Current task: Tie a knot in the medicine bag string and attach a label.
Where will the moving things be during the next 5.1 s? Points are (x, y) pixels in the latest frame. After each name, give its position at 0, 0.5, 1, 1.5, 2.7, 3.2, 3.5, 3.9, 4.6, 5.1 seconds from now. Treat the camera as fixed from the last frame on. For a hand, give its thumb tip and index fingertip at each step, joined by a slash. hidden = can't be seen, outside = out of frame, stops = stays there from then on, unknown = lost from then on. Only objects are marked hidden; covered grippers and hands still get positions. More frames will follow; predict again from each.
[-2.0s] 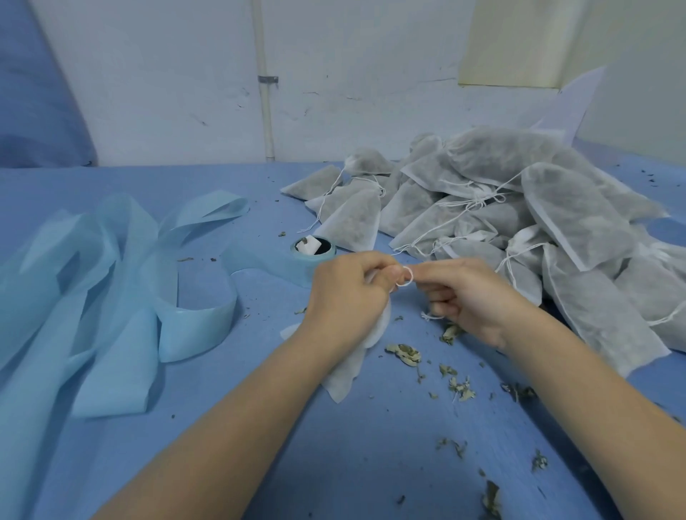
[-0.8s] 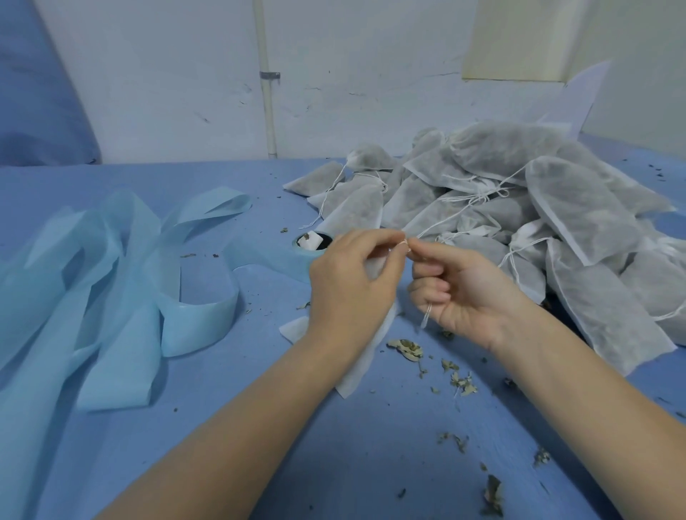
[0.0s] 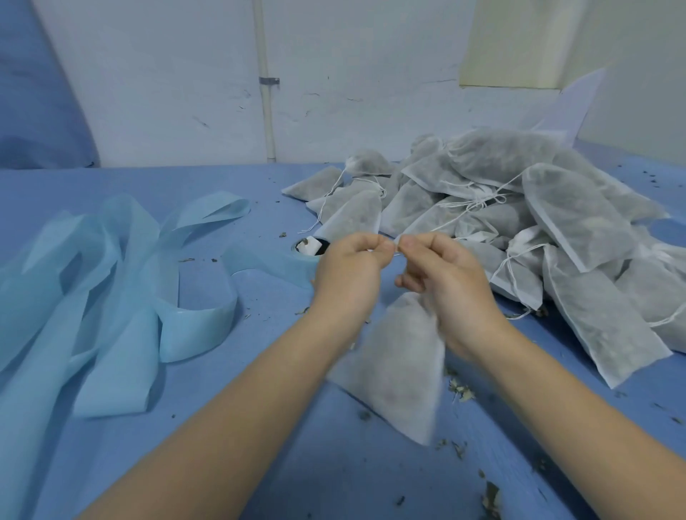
white mesh herb bag with drawstring: (394, 365) (416, 312) (399, 275) (386, 272) (291, 208) (308, 228) (308, 228) (310, 228) (323, 211) (337, 214)
label roll with blue backing: (309, 257) (309, 257) (309, 257) (309, 257) (322, 258) (322, 267) (326, 268) (325, 269) (322, 276) (322, 276)
small white printed label: hidden hidden hidden hidden hidden (334, 274) (339, 272) (335, 272) (344, 245) (348, 240)
left hand: (393, 240)/(402, 246) (419, 245)/(396, 259) (385, 244)/(397, 251) (390, 252)/(395, 260) (269, 195)/(269, 208) (280, 208)/(272, 219) (281, 210)/(272, 222) (283, 211)/(274, 226) (314, 200)/(304, 206) (337, 213)/(328, 216)
right hand: (399, 238)/(399, 252) (449, 209)/(454, 233) (431, 216)/(428, 228) (397, 243)/(395, 246) (305, 278)/(324, 249) (330, 280)/(336, 251) (334, 271)/(338, 262) (332, 271)/(347, 274) (338, 250)/(355, 246) (344, 239)/(362, 235)

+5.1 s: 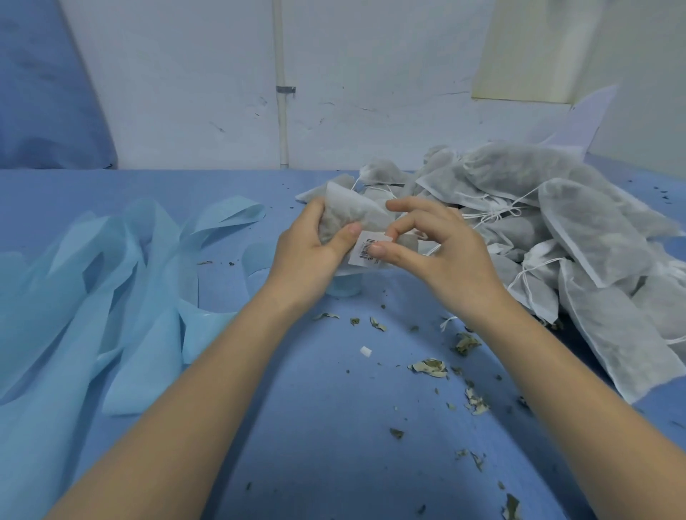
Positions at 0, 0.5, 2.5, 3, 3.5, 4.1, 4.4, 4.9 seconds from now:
white mesh herb bag with drawstring: (359, 223) (371, 241) hidden hidden hidden hidden hidden hidden
white mesh herb bag with drawstring: (523, 285) (523, 285) (523, 285) (477, 284) (444, 283) (367, 304) (369, 311) (349, 316)
left hand: (358, 222)/(350, 225) (382, 230)/(363, 230) unknown
right hand: (366, 248)/(384, 245) (375, 243)/(391, 236) (349, 184)/(327, 203) (462, 214)/(449, 223) (469, 218)/(457, 220) (418, 270)/(407, 245) (417, 273)/(419, 269) (444, 239)/(444, 252)

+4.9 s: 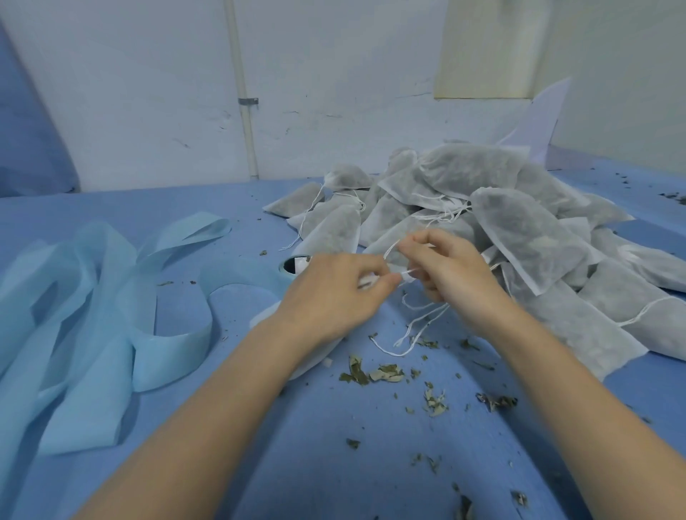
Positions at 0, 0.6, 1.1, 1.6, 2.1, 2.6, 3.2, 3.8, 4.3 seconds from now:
white mesh herb bag with drawstring: (305, 327) (329, 329) (325, 337) (322, 341) (316, 334) (306, 328) (310, 329) (321, 331) (364, 352)
left hand: (402, 271)/(393, 292) (378, 243)/(378, 247) (371, 243)/(376, 259) (356, 244)/(372, 258) (381, 252)/(397, 265) (367, 246)/(375, 258) (377, 245)/(376, 244) (368, 233)/(382, 247) (340, 226)/(350, 233)
right hand: (397, 242)/(397, 255) (406, 261)/(379, 235) (381, 278)/(349, 232) (371, 257)/(385, 257) (384, 257)/(383, 273) (380, 257)/(373, 261) (383, 255)/(384, 260) (376, 245)/(366, 248) (371, 242)/(374, 251)

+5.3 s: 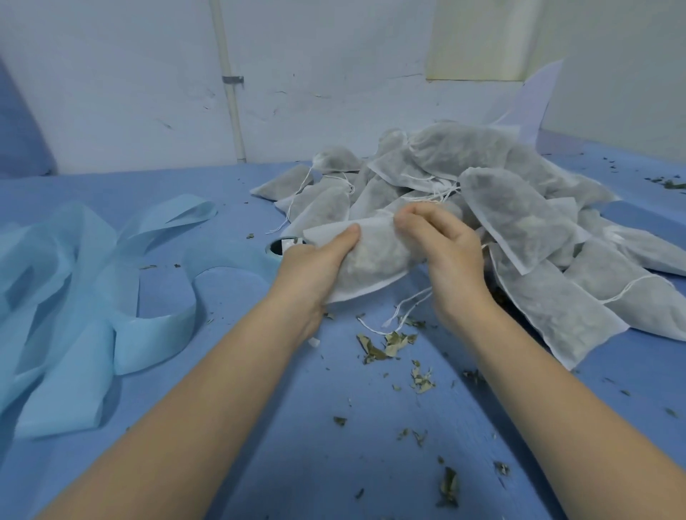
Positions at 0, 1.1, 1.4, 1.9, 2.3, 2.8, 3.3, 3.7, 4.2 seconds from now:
white mesh herb bag with drawstring: (367, 257) (298, 227) (259, 211) (272, 219) (279, 223) (282, 227) (280, 229) (277, 227) (299, 212)
label roll with blue backing: (283, 257) (283, 257) (283, 257) (298, 261) (295, 268) (298, 268) (295, 270) (297, 263) (297, 263)
small white printed label: hidden hidden hidden hidden (313, 270) (311, 266) (305, 270) (301, 289) (328, 233)
left hand: (361, 226)/(352, 241) (303, 212)/(291, 209) (260, 196)/(249, 196) (271, 204)/(247, 211) (280, 208)/(253, 212) (285, 215)/(263, 214) (286, 216)/(267, 214) (282, 213)/(265, 212) (327, 223)/(310, 192)
right hand: (393, 217)/(393, 216) (371, 229)/(359, 219) (302, 281)/(313, 237) (279, 277)/(308, 243) (301, 282)/(308, 248) (309, 266)/(316, 258) (298, 283)/(310, 281) (288, 302)/(300, 291) (321, 234)/(334, 230)

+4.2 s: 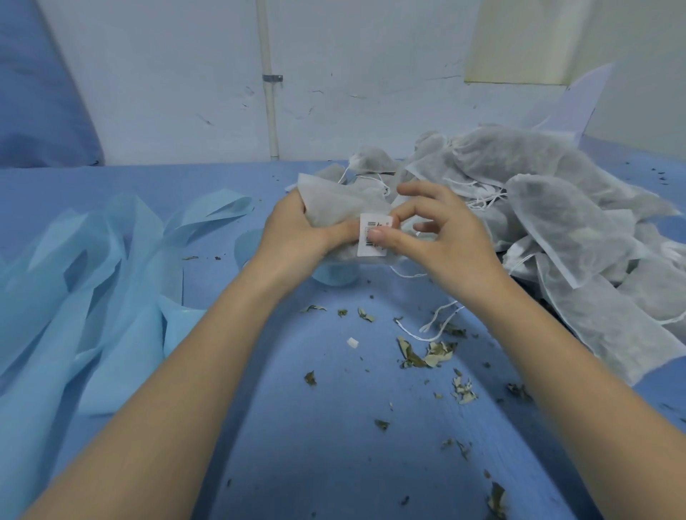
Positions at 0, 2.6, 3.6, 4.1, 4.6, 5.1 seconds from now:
white mesh herb bag with drawstring: (495, 223) (495, 223) (448, 247) (418, 263) (371, 318) (336, 299)
left hand: (375, 224)/(355, 193) (439, 250)/(442, 272) (475, 257)/(473, 204) (457, 253)/(445, 224) (462, 237)/(461, 258) (413, 237)/(419, 251)
right hand: (366, 235)/(380, 232) (456, 237)/(449, 263) (471, 250)/(455, 239) (452, 220)/(445, 231) (442, 211)/(450, 213) (434, 238)/(445, 249)

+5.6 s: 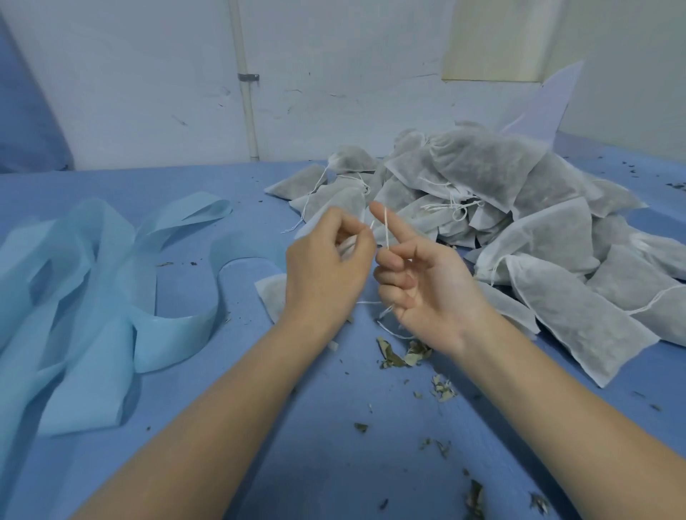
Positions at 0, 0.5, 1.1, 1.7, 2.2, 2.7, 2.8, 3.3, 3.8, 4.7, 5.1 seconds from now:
white mesh herb bag with drawstring: (292, 295) (287, 296) (316, 298) (284, 302) (282, 300) (282, 296) (283, 296) (363, 314) (394, 270) (363, 260) (321, 226)
left hand: (364, 230)/(364, 237) (361, 226)/(368, 244) (378, 236)/(390, 247) (369, 242)/(368, 250) (368, 233)/(374, 221) (369, 230)/(367, 235) (371, 224)/(374, 229) (354, 208)/(365, 224) (384, 199)/(380, 226) (372, 246)/(370, 252) (319, 216)/(313, 215)
right hand: (382, 256)/(367, 207) (381, 258)/(350, 221) (373, 247)/(376, 262) (384, 249)/(375, 250) (380, 243)/(375, 245) (382, 239)/(380, 243) (381, 234)/(378, 235) (377, 226)/(379, 236) (432, 202)/(428, 207) (384, 237)/(381, 238) (383, 216)/(368, 218)

